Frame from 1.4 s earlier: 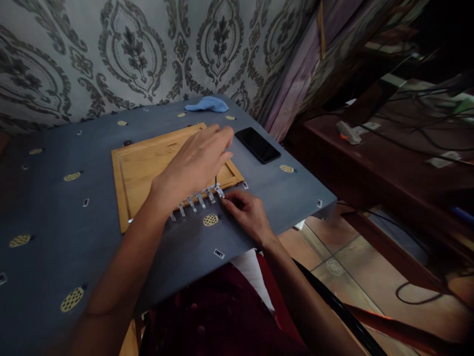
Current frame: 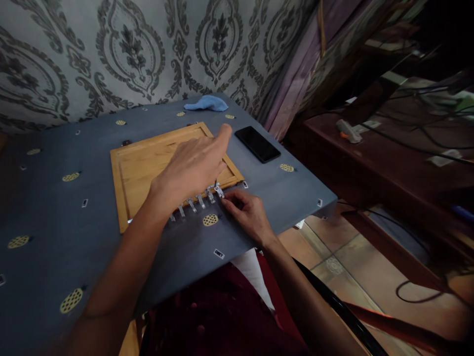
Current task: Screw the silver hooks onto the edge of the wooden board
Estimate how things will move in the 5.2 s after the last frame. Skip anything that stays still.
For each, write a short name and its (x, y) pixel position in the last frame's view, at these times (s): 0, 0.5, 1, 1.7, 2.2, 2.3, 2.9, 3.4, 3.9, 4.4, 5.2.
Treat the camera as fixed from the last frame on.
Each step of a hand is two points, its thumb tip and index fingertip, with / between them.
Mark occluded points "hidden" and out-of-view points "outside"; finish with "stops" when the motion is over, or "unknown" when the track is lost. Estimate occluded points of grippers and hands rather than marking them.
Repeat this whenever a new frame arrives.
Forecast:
yellow and black screwdriver: (218, 174) (218, 176) (219, 173) (219, 179) hidden hidden hidden hidden hidden (228, 172) (222, 167)
left hand: (217, 162)/(225, 145) (222, 157)/(236, 144) (219, 156)/(233, 145) (219, 160)/(235, 150) (222, 162)/(237, 151) (223, 162)/(236, 151) (221, 163)/(232, 166) (249, 148)/(255, 153) (257, 136)/(259, 150) (247, 151)/(262, 146) (237, 126)/(245, 138)

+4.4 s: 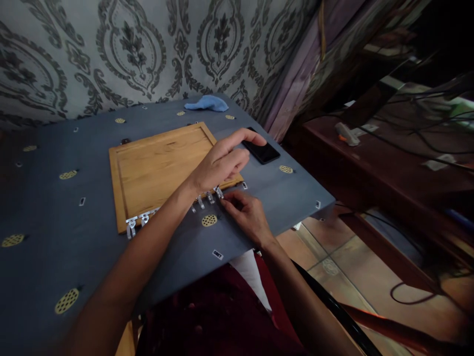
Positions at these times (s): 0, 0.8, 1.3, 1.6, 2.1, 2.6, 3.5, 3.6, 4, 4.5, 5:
yellow and black screwdriver: (228, 172) (222, 168) hidden hidden hidden hidden hidden hidden (215, 171) stops
left hand: (248, 152)/(262, 147) (237, 126)/(245, 138) (240, 131)/(247, 140) (240, 135)/(247, 141) (236, 143)/(247, 137) (244, 152)/(258, 144) (243, 144)/(255, 142) (239, 135)/(249, 135) (226, 134)/(234, 130) (228, 134)/(235, 132) (232, 141)/(242, 134)

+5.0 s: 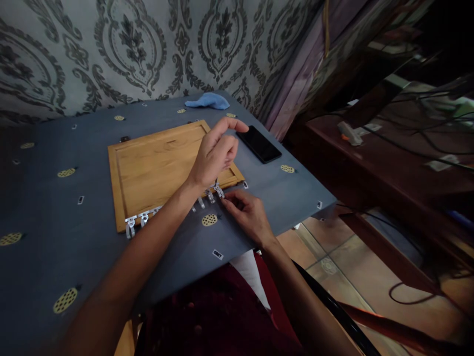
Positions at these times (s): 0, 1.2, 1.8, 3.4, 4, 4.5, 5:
yellow and black screwdriver: (219, 172) (204, 169) (207, 172) (156, 184) (150, 188) (139, 176) (142, 182)
left hand: (234, 139)/(244, 132) (212, 132)/(216, 131) (217, 137)/(220, 138) (150, 140)/(155, 149) (137, 146)/(147, 155) (133, 149)/(141, 151) (136, 150)/(141, 151)

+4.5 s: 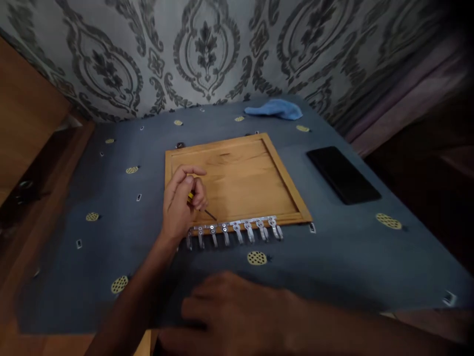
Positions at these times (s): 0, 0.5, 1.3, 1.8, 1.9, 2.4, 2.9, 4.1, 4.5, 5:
yellow and black screwdriver: (196, 202) (199, 209) (201, 225) (215, 231) (217, 231) (220, 238) hidden (223, 227) (219, 216) (233, 222)
left hand: (196, 173)/(203, 175) (201, 179)/(203, 177) (214, 187)/(213, 182) (217, 192)/(220, 191) (218, 193)/(220, 192) (219, 199)/(221, 200) (237, 202)/(240, 202) (240, 192)/(242, 181) (216, 174)/(221, 174) (256, 180)/(250, 176)
right hand: (187, 348)/(170, 333) (182, 301)/(180, 296) (193, 309)/(198, 306) (197, 301)/(202, 302) (201, 294)/(205, 295) (228, 260)/(224, 259) (227, 255)/(216, 245) stops

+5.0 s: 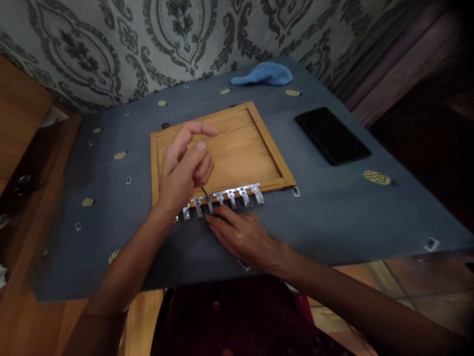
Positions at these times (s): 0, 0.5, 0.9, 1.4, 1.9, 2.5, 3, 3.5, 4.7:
left hand: (215, 134)/(214, 135) (206, 133)/(202, 135) (213, 134)/(209, 137) (229, 141)/(223, 137) (208, 138)/(204, 133) (216, 140)/(212, 139) (220, 134)/(219, 143) (213, 134)/(213, 143) (208, 124)/(216, 144)

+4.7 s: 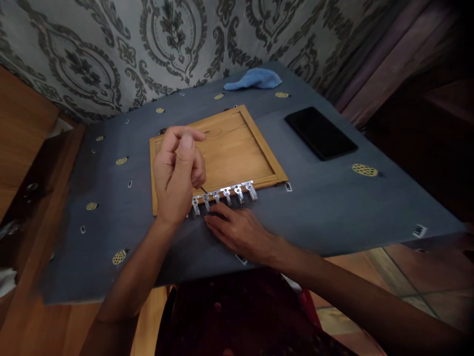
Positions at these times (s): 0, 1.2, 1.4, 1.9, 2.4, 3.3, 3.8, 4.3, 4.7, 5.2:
yellow and black screwdriver: (197, 182) (197, 185) (197, 184) (201, 187) (194, 184) (202, 184) (207, 185) (213, 188) (215, 180) (198, 171)
left hand: (194, 127)/(204, 143) (196, 137)/(201, 148) (202, 135)/(203, 146) (220, 147)/(224, 148) (200, 133)/(204, 139) (203, 134)/(204, 143) (211, 136)/(213, 144) (221, 140)/(224, 146) (236, 133)/(236, 136) (203, 124)/(202, 129)

